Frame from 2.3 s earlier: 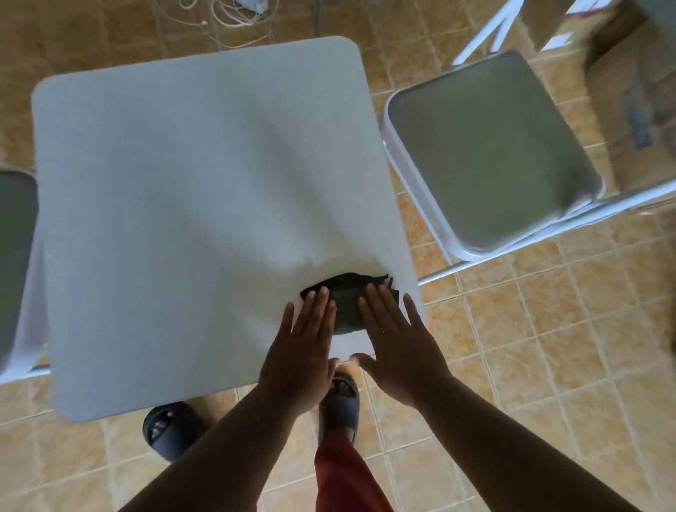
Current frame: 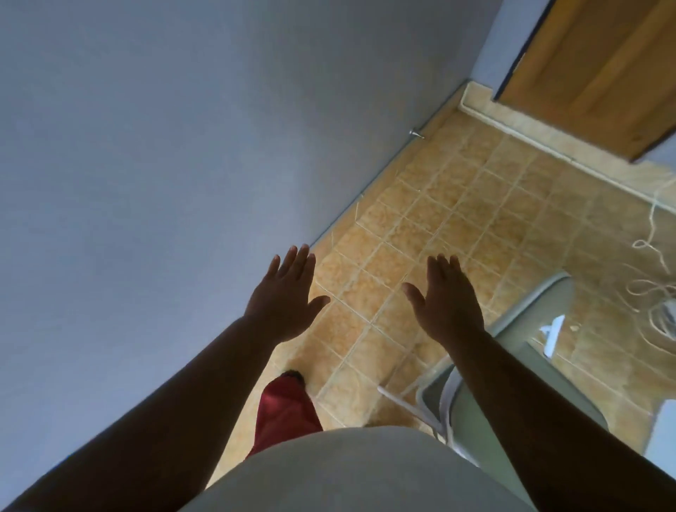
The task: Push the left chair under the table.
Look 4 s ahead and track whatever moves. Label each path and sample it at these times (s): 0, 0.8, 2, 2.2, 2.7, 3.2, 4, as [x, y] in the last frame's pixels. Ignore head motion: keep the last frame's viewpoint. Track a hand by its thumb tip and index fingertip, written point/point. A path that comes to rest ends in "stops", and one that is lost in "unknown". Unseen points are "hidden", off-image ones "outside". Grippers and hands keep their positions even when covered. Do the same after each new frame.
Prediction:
gray padded folding chair: [523, 396] [523, 396] [553, 378] [565, 384] [605, 408] [620, 412] [661, 484]
left hand: [329, 292]/[311, 249] [497, 255]/[522, 227] [541, 292]/[560, 309] [548, 302]/[562, 315] [579, 342]/[582, 341] [591, 355]/[603, 359] outside
right hand: [408, 281]/[436, 257] [525, 316]/[568, 333] [491, 327]/[489, 349] [495, 343]/[495, 361] [543, 397]/[540, 417] [558, 416]/[558, 438] outside

